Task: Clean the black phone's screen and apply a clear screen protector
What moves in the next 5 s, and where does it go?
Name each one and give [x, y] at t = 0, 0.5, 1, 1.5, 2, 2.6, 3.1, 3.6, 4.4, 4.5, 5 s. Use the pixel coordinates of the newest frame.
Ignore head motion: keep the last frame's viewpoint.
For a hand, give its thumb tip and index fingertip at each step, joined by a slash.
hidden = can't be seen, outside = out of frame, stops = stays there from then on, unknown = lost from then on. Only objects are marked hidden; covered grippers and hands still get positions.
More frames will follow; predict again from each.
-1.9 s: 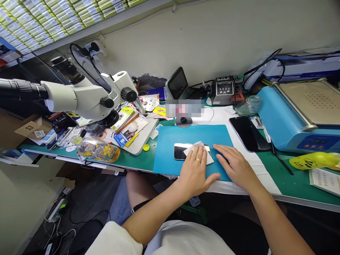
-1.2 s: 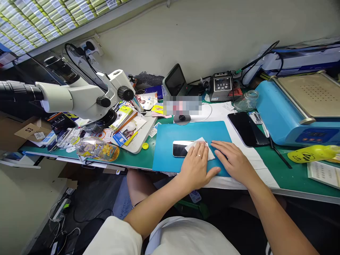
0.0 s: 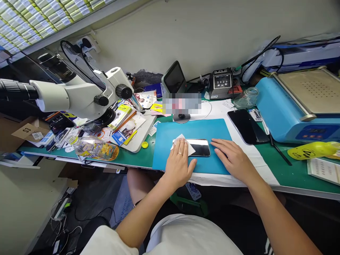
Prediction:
white cleaning wipe: [183, 145] [179, 151] [199, 143] [175, 152] [179, 152] [188, 149] [201, 148] [167, 145] [168, 148] stops
left hand: [195, 157]/[187, 141] [188, 164]/[181, 147] [218, 162]/[205, 142] [186, 165]/[181, 147] [192, 164]/[184, 148] [204, 166]/[195, 147] [212, 160]/[209, 146] [164, 145]/[171, 148] [179, 155]/[176, 139] stops
right hand: [216, 150]/[208, 143] [214, 150]/[207, 143] [213, 152]/[207, 146] [214, 151]/[208, 145] [214, 151]/[208, 144] [214, 151]/[207, 145] [213, 150]/[207, 144] [199, 148]/[191, 141] [174, 141]/[169, 141] [174, 141]/[169, 141] [176, 142]/[173, 145]

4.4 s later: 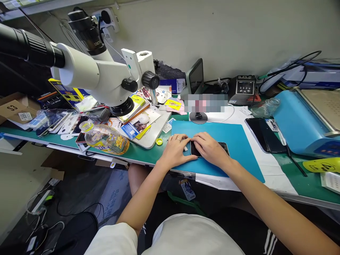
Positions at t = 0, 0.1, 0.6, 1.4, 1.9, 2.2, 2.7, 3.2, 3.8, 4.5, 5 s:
right hand: [195, 141]/[187, 141] [195, 142]/[187, 141] [195, 143]/[190, 145] [191, 147]/[189, 143] [194, 141]/[189, 144] [193, 141]/[190, 143] [195, 141]/[189, 141] [199, 144]/[194, 141] [225, 160]/[220, 142] [189, 149]/[189, 142] [189, 147]/[190, 141]

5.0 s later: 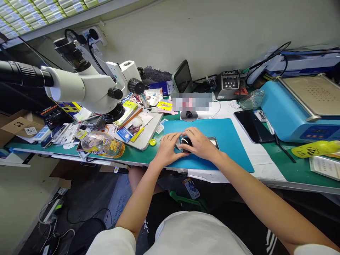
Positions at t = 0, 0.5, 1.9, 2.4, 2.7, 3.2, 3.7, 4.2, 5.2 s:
white cleaning wipe: [177, 144] [179, 145] [187, 147] [189, 150] [192, 143] [190, 140] [189, 141] [189, 141] [186, 139]
clear screen protector: [198, 142] [201, 129] stops
left hand: [187, 153]/[185, 134] [187, 128]/[188, 128] [192, 159]/[188, 145] [195, 163]/[191, 146] [199, 154]/[193, 141] [197, 150]/[190, 138] [196, 151]/[189, 138] [195, 151]/[187, 139] [192, 150]/[184, 137]
right hand: [179, 145]/[180, 139] [222, 116]/[208, 119] [232, 155]/[227, 152] [231, 156]/[225, 152] [213, 157]/[214, 138] stops

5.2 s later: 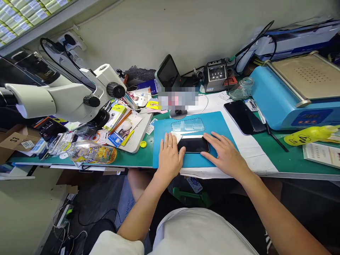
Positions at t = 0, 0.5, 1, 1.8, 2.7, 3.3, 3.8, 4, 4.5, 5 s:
white cleaning wipe: [176, 137] [179, 137] [185, 142] [192, 141] [190, 141] [194, 141] [196, 146] [202, 140] [197, 144] [200, 144]
left hand: [182, 147]/[174, 135] [185, 145]/[178, 134] [192, 153]/[185, 139] [201, 153]/[193, 138] [200, 155]/[191, 139] [205, 156]/[194, 139] [204, 160]/[196, 143] [204, 152]/[202, 137] [206, 157]/[203, 140] [215, 158]/[209, 140]

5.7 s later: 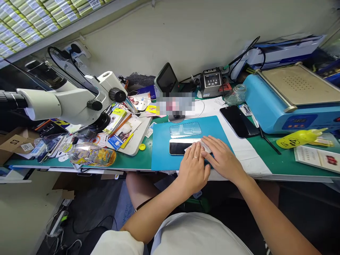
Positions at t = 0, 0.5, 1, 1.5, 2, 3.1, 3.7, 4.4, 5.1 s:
white cleaning wipe: [198, 147] [196, 143] [178, 139] [177, 145] [179, 146] [182, 141] [182, 141] [201, 141] [178, 144]
left hand: [209, 163]/[203, 146] [205, 156]/[201, 140] [183, 148]/[178, 136] [182, 157]/[177, 143] [184, 159]/[179, 144] [191, 152]/[183, 138] [190, 153]/[183, 138] [211, 152]/[201, 137] [184, 156]/[178, 142]
right hand: [201, 152]/[198, 139] [201, 151]/[197, 138] [201, 152]/[198, 140] [200, 152]/[199, 138] [196, 149]/[194, 132] [175, 108]/[171, 97] [191, 100]/[190, 95] [186, 106]/[186, 97] [181, 113]/[179, 107]

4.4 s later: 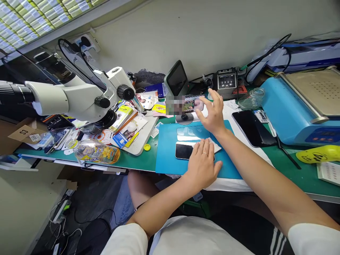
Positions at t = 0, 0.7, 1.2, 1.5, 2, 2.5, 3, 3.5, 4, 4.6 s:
white cleaning wipe: [210, 147] [185, 148] [184, 148] [184, 147] [183, 150] [184, 150] [185, 146] [184, 148] [183, 152] [180, 153]
left hand: [221, 160]/[210, 143] [191, 161]/[185, 145] [191, 163]/[184, 147] [191, 159]/[185, 145] [190, 166]/[183, 149] [192, 165]/[185, 148] [196, 159]/[187, 143] [194, 162]/[186, 146] [192, 169]/[184, 151] [188, 168]/[181, 151]
right hand: [196, 109]/[197, 98] [191, 115]/[188, 108] [191, 115]/[188, 105] [193, 113]/[195, 96] [208, 146]/[214, 126] [203, 151]/[201, 140] [203, 151]/[199, 141] [203, 151]/[199, 141] [205, 150]/[201, 142] [205, 149]/[201, 141]

